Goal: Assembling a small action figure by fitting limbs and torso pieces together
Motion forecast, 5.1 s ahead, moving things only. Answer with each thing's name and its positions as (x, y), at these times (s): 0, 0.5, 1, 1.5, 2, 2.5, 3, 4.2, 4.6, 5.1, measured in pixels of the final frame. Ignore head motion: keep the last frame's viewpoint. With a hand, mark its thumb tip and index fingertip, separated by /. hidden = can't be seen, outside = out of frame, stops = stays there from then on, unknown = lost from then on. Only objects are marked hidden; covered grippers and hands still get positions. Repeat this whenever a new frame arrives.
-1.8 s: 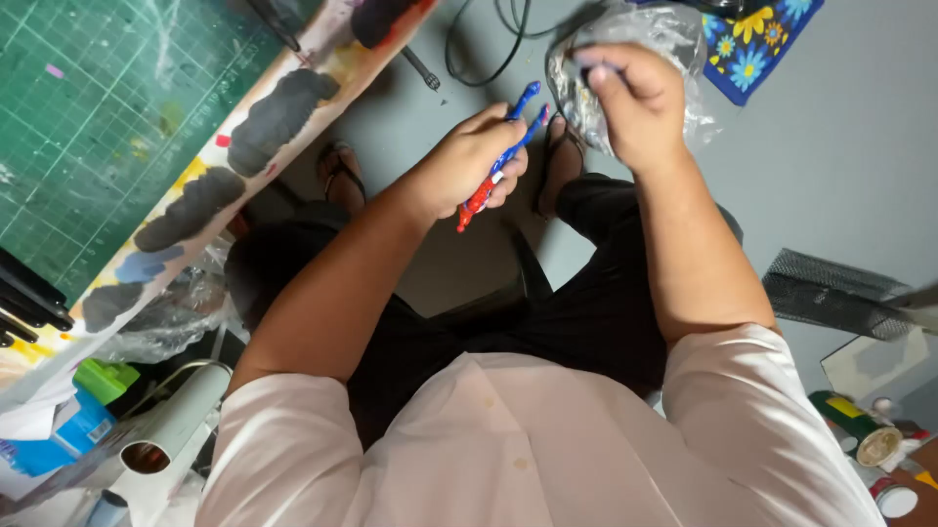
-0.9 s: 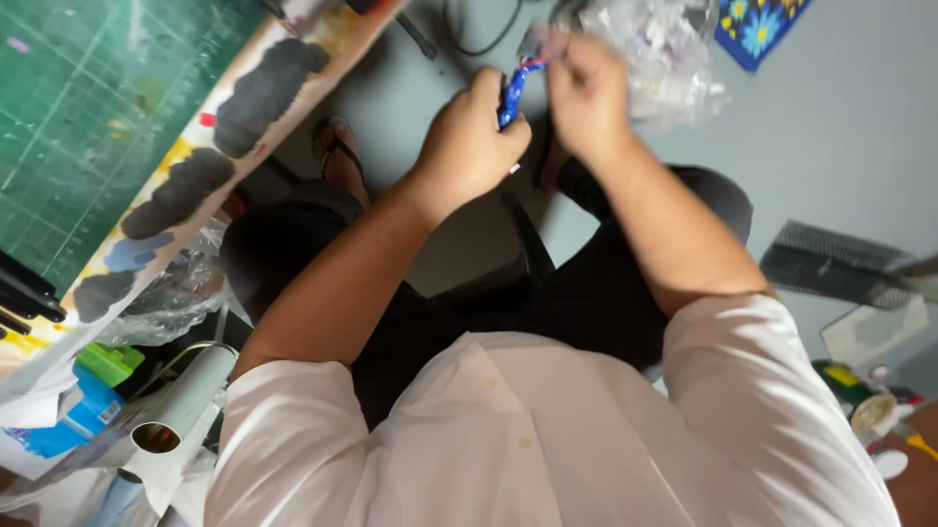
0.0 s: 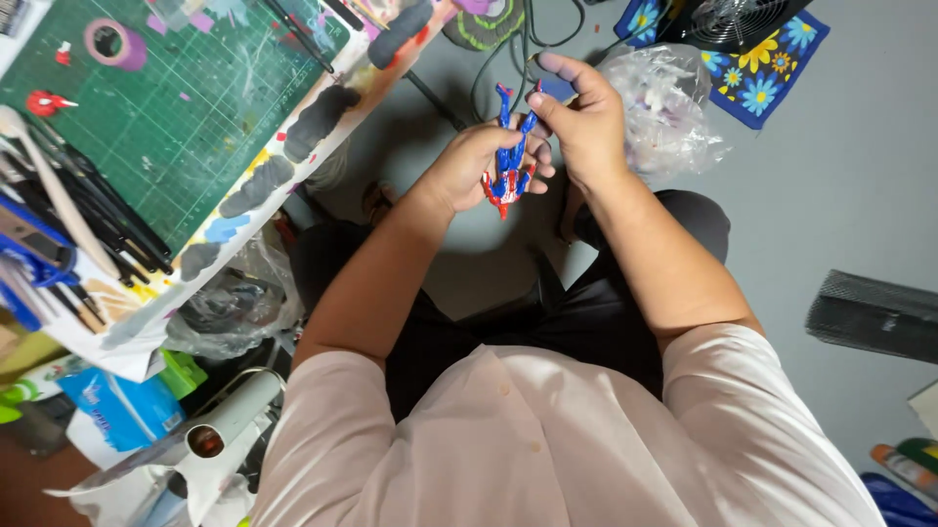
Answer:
red and blue Spider-Man action figure: (510, 158) (532, 152) (511, 161) (498, 137) (492, 136) (499, 140) (499, 136) (478, 126) (494, 140) (503, 144)
small gray-blue sanding sponge: (557, 88) (590, 88) (569, 124) (545, 145) (543, 152) (521, 147) (518, 152) (530, 150) (513, 154) (522, 143)
left hand: (521, 138)/(544, 140) (521, 155)/(527, 158) (513, 177)/(508, 168) (489, 138)/(493, 122) (497, 143)/(485, 130) (502, 146)/(493, 144) (503, 143)/(487, 135) (478, 128)/(474, 119) (497, 142)/(487, 145) (502, 149)/(487, 152)
right hand: (531, 97)/(542, 61) (580, 97)/(585, 66) (542, 146)/(544, 109) (529, 144)/(535, 131) (545, 143)/(547, 117) (529, 147)/(521, 129) (530, 147)/(519, 130) (535, 156)/(531, 129) (517, 154)/(510, 128) (521, 146)/(511, 145)

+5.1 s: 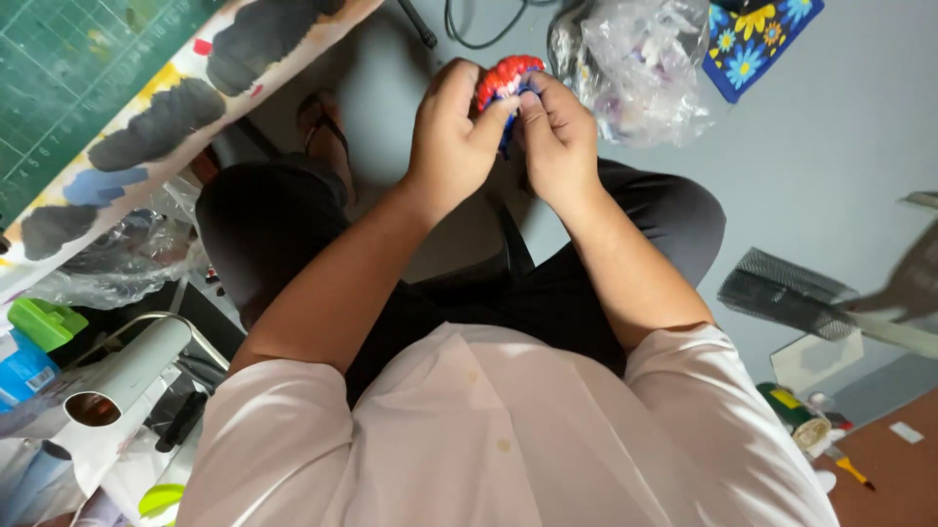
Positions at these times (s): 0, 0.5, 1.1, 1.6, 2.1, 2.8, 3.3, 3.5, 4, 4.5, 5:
red and blue Spider-Man action figure: (507, 91) (494, 79) (491, 75) (486, 74) (491, 75) (531, 56) (539, 53) (530, 53) (514, 68) (519, 61) (512, 52)
small gray-blue sanding sponge: (528, 91) (529, 88) (592, 70) (586, 94) (596, 75) hidden hidden hidden hidden hidden hidden
left hand: (505, 98)/(484, 98) (490, 77)/(471, 85) (496, 73)/(499, 75) (486, 66)/(486, 76) (499, 80)/(496, 71) (510, 104)/(511, 89) (499, 93)/(518, 97) (485, 68)/(510, 75) (508, 96)/(505, 90) (513, 120)/(517, 88) (515, 117)/(517, 88)
right hand: (527, 95)/(512, 91) (536, 89)/(521, 76) (579, 91)/(611, 34) (570, 109)/(612, 43) (581, 96)/(655, 26) (530, 98)/(529, 97) (536, 93)/(528, 94) (532, 93)/(525, 107) (511, 103)/(518, 96) (527, 99)/(524, 97) (535, 104)/(523, 90)

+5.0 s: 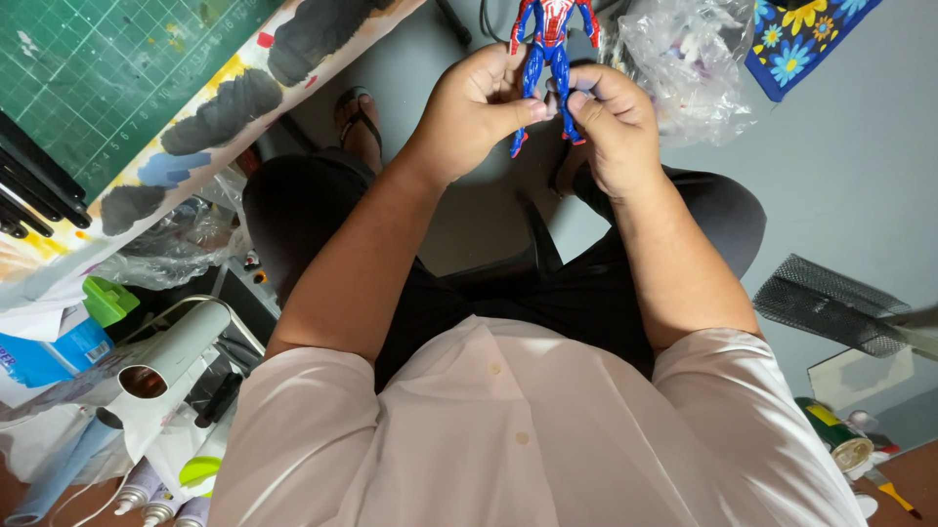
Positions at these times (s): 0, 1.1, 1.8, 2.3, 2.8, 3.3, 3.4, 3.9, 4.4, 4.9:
red and blue Spider-Man action figure: (550, 44) (527, 59) (524, 70) (524, 72) (540, 94) (527, 120) (530, 124) (520, 162) (518, 152) (519, 129)
small gray-blue sanding sponge: hidden (585, 76) (596, 68) (612, 59) (628, 49) (616, 61) (611, 64) (593, 81) (608, 95) (621, 64)
left hand: (550, 109)/(553, 79) (538, 84)/(560, 56) (534, 97)/(546, 49) (535, 77)/(543, 58) (545, 104)/(550, 91) (528, 129)/(510, 126) (530, 137)/(526, 126) (551, 138)/(554, 137) (544, 107)/(533, 118) (521, 74)/(540, 101)
right hand: (571, 96)/(559, 82) (530, 128)/(544, 114) (550, 120)/(558, 107) (554, 112)/(549, 111) (583, 90)/(585, 92) (585, 111)/(590, 107) (586, 113)/(587, 108) (576, 134)/(580, 127) (618, 80)/(604, 87) (612, 85)/(635, 21)

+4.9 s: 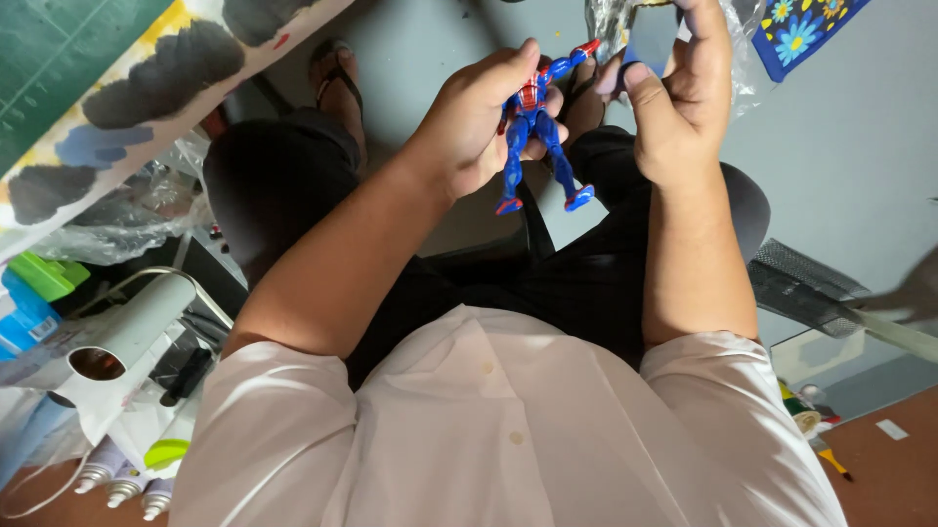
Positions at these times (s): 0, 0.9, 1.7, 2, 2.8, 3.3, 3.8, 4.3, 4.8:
red and blue Spider-Man action figure: (528, 110) (543, 117) (550, 124) (547, 125) (539, 115) stops
small gray-blue sanding sponge: (649, 41) (589, 74) (608, 52) (583, 65) (610, 50) (613, 58) (580, 83) (576, 81) (604, 50)
left hand: (535, 45)/(553, 78) (547, 88)/(546, 84) (553, 90)/(561, 89) (553, 88)/(555, 89) (537, 87)/(546, 83) (542, 92)/(550, 92) stops
right hand: (636, 65)/outside (580, 70)/(591, 46) (596, 48)/(609, 26) (573, 69)/(585, 35) (600, 51)/(613, 21) (601, 57)/(612, 35) (572, 83)/(573, 54) (566, 83)/(576, 49) (596, 53)/(603, 31)

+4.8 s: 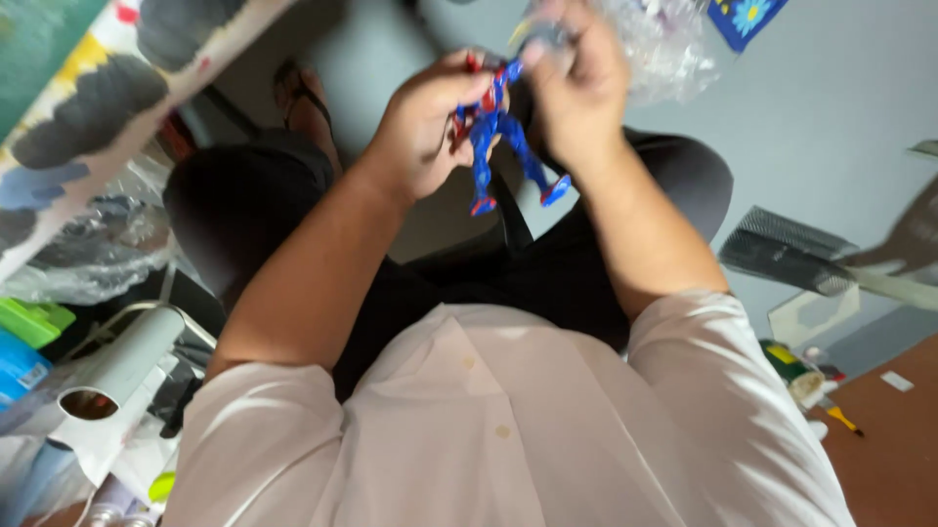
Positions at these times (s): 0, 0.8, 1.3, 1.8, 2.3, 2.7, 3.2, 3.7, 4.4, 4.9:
red and blue Spider-Man action figure: (490, 113) (478, 108) (490, 132) (511, 107) (507, 115) (507, 117) (505, 114) (503, 120) (502, 88) (501, 92)
small gray-blue sanding sponge: (539, 40) (607, 28) (617, 33) (565, 41) (543, 56) (555, 42) (537, 60) (534, 65) (630, 23) (573, 33)
left hand: (489, 85)/(492, 89) (483, 80)/(482, 74) (495, 98)/(500, 95) (503, 110)/(512, 65) (503, 108)/(513, 75) (502, 110)/(511, 74) (502, 112)/(502, 73) (501, 104)/(509, 76) (506, 99)/(506, 48) (498, 101)/(501, 71)
right hand: (531, 43)/(537, 22) outside (627, 9)/outside (562, 42)/(569, 11) (534, 59)/(536, 27) (546, 43)/(549, 17) (527, 59)/(524, 39) (519, 65)/(519, 37) (635, 10)/outside (573, 30)/outside

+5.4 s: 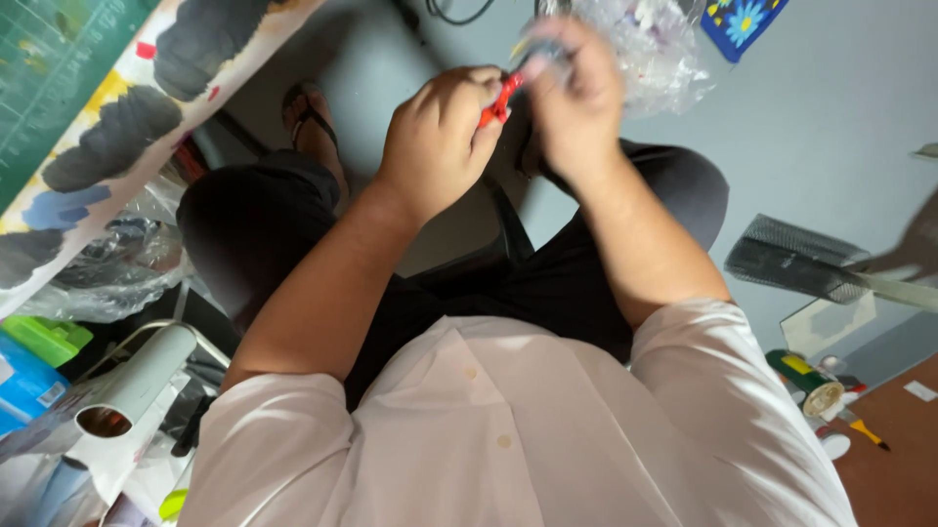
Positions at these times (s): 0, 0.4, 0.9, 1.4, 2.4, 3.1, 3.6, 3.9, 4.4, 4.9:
small gray-blue sanding sponge: (542, 59) (551, 39) (533, 59) (534, 58) (545, 63) (545, 59) (528, 80) (537, 64) (552, 37) (536, 61)
left hand: (493, 114)/(492, 91) (495, 108)/(495, 97) (491, 107)/(490, 86) (493, 115)/(489, 90) (498, 117)/(487, 113) (504, 115)/(474, 98) (501, 119)/(472, 99) (499, 120)/(470, 101) (490, 110)/(493, 104) (509, 101)/(506, 101)
right hand: (531, 60)/(531, 35) (543, 42)/(548, 18) (521, 61)/(519, 35) (523, 61)/(523, 38) (528, 62)/(532, 37) (532, 56)/(539, 32) (516, 77)/(518, 53) (595, 53)/(598, 49) (550, 61)/(538, 36) (521, 66)/(520, 45)

